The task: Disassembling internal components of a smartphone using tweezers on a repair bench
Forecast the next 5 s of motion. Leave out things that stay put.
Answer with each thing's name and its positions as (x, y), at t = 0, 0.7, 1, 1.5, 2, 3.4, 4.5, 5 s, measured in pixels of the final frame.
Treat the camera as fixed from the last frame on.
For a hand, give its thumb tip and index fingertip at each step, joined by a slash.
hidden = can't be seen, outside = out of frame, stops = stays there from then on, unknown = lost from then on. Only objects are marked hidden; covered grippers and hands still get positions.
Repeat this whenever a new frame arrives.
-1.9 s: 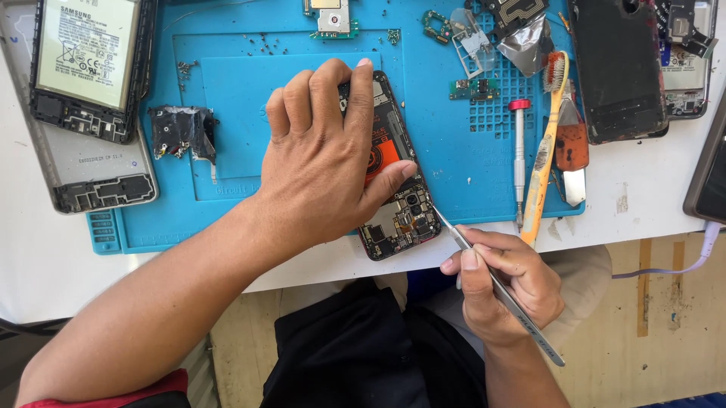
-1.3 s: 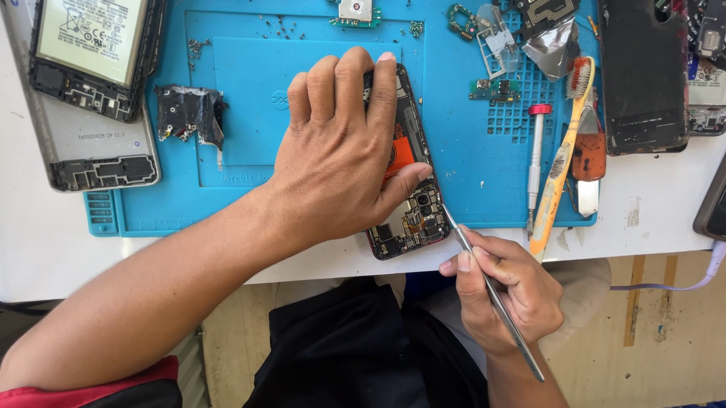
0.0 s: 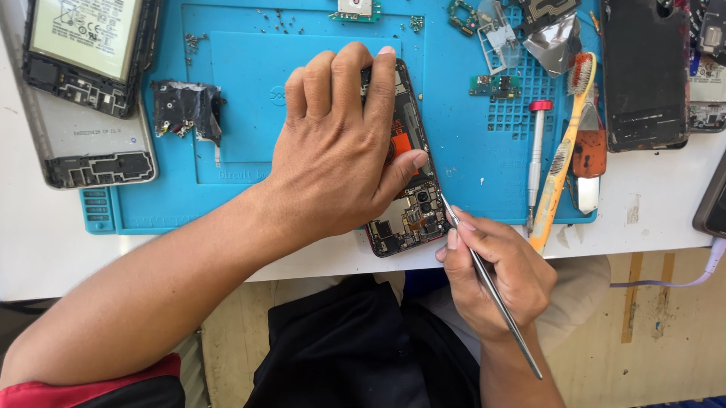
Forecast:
metal tweezers: (491, 286) (512, 294) (508, 293) (503, 287) (502, 279) (505, 287) (507, 288) (515, 285)
right hand: (457, 232)/(461, 229) (476, 242)/(482, 239) (469, 241)/(473, 238) (461, 238)/(467, 233) (463, 225)/(468, 222) (463, 234)/(464, 228) (462, 235)/(470, 225) (473, 232)/(479, 229)

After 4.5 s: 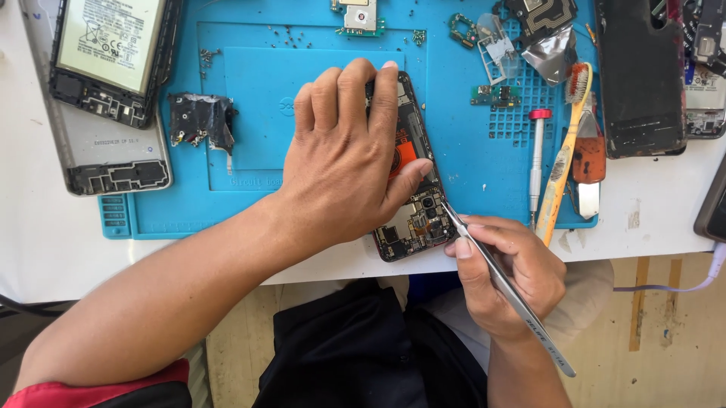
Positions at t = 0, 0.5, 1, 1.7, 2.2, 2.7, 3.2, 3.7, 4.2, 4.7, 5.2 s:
metal tweezers: (509, 290) (517, 288) (505, 288) (491, 283) (515, 293) (510, 292) (500, 277) (513, 293) (495, 298) (508, 284) (505, 290)
right hand: (464, 239)/(473, 230) (476, 236)/(481, 233) (466, 238)/(469, 235) (457, 230)/(465, 227) (479, 242)/(482, 242) (471, 238)/(477, 240) (457, 227)/(468, 225) (475, 242)/(480, 241) (458, 236)/(468, 240) (472, 230)/(478, 233) (464, 236)/(473, 235)

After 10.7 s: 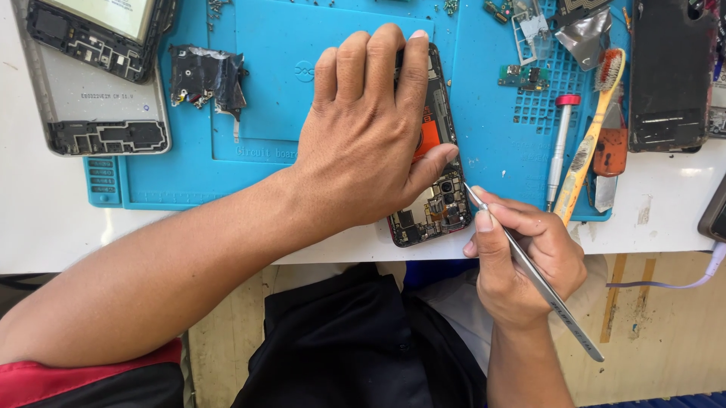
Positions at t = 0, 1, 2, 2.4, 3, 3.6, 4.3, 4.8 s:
metal tweezers: (533, 272) (531, 267) (531, 271) (525, 271) (511, 269) (518, 271) (513, 264) (517, 271)
left hand: (459, 149)/(416, 39) (455, 147)/(431, 40) (475, 124)/(453, 128) (450, 125)/(434, 133) (454, 121)/(439, 135) stops
right hand: (486, 210)/(492, 215) (494, 210)/(498, 211) (484, 209)/(491, 210) (484, 209)/(490, 211) (471, 205)/(480, 203) (477, 211)/(485, 208) stops

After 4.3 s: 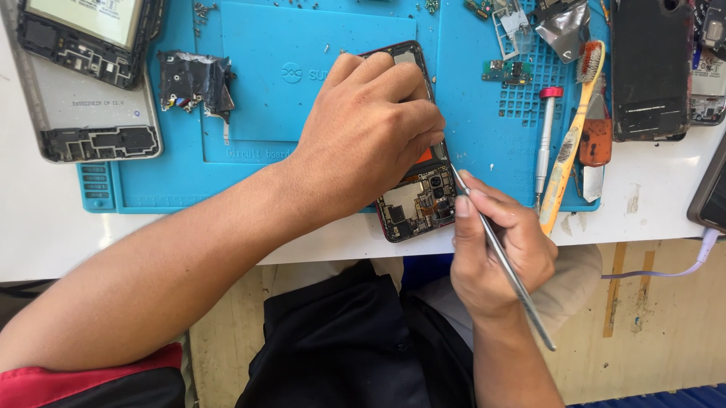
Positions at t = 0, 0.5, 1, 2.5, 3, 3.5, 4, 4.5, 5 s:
metal tweezers: (503, 256) (506, 262) (500, 255) (511, 259) (505, 261) (497, 255) (501, 252) (509, 261) (487, 254)
left hand: (440, 122)/(427, 135) (438, 119)/(427, 135) (439, 125)/(426, 134) (442, 130)/(429, 138) (440, 130)/(429, 136) (441, 129)/(429, 137) (442, 132)/(430, 137) (441, 131)/(431, 135) (442, 119)/(429, 150)

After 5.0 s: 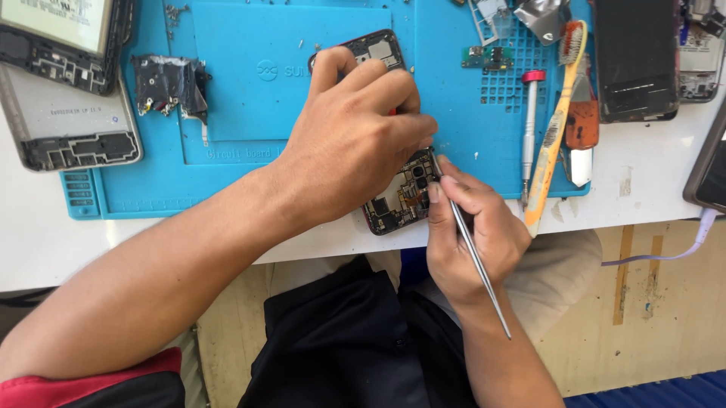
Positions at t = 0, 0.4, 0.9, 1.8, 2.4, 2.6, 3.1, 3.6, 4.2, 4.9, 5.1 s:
metal tweezers: (471, 245) (485, 254) (498, 261) (528, 262) (522, 263) (514, 256) (504, 263) (503, 291) (480, 266) (468, 261) (465, 258)
opened smartphone with orange battery: (379, 133) (381, 139) (382, 139) (389, 139) (389, 139) (389, 139) (387, 139) (386, 153) stops
left hand: (419, 111)/(407, 144) (437, 140)/(433, 151) (435, 134)/(433, 151) (456, 219)/(460, 199) (462, 211)/(427, 205) (392, 86)/(379, 19) (393, 104)/(356, 46) (406, 120)/(379, 61) (429, 143)/(396, 47) (423, 165)/(395, 53) (420, 163)/(395, 56)
right hand: (437, 186)/(445, 181) (450, 196)/(458, 190) (462, 205)/(473, 198) (497, 207)/(502, 206) (490, 208)/(498, 206) (472, 204)/(487, 201) (457, 205)/(471, 201) (455, 234)/(474, 230) (441, 210)/(456, 213) (432, 198)/(444, 205) (431, 197)/(443, 205)

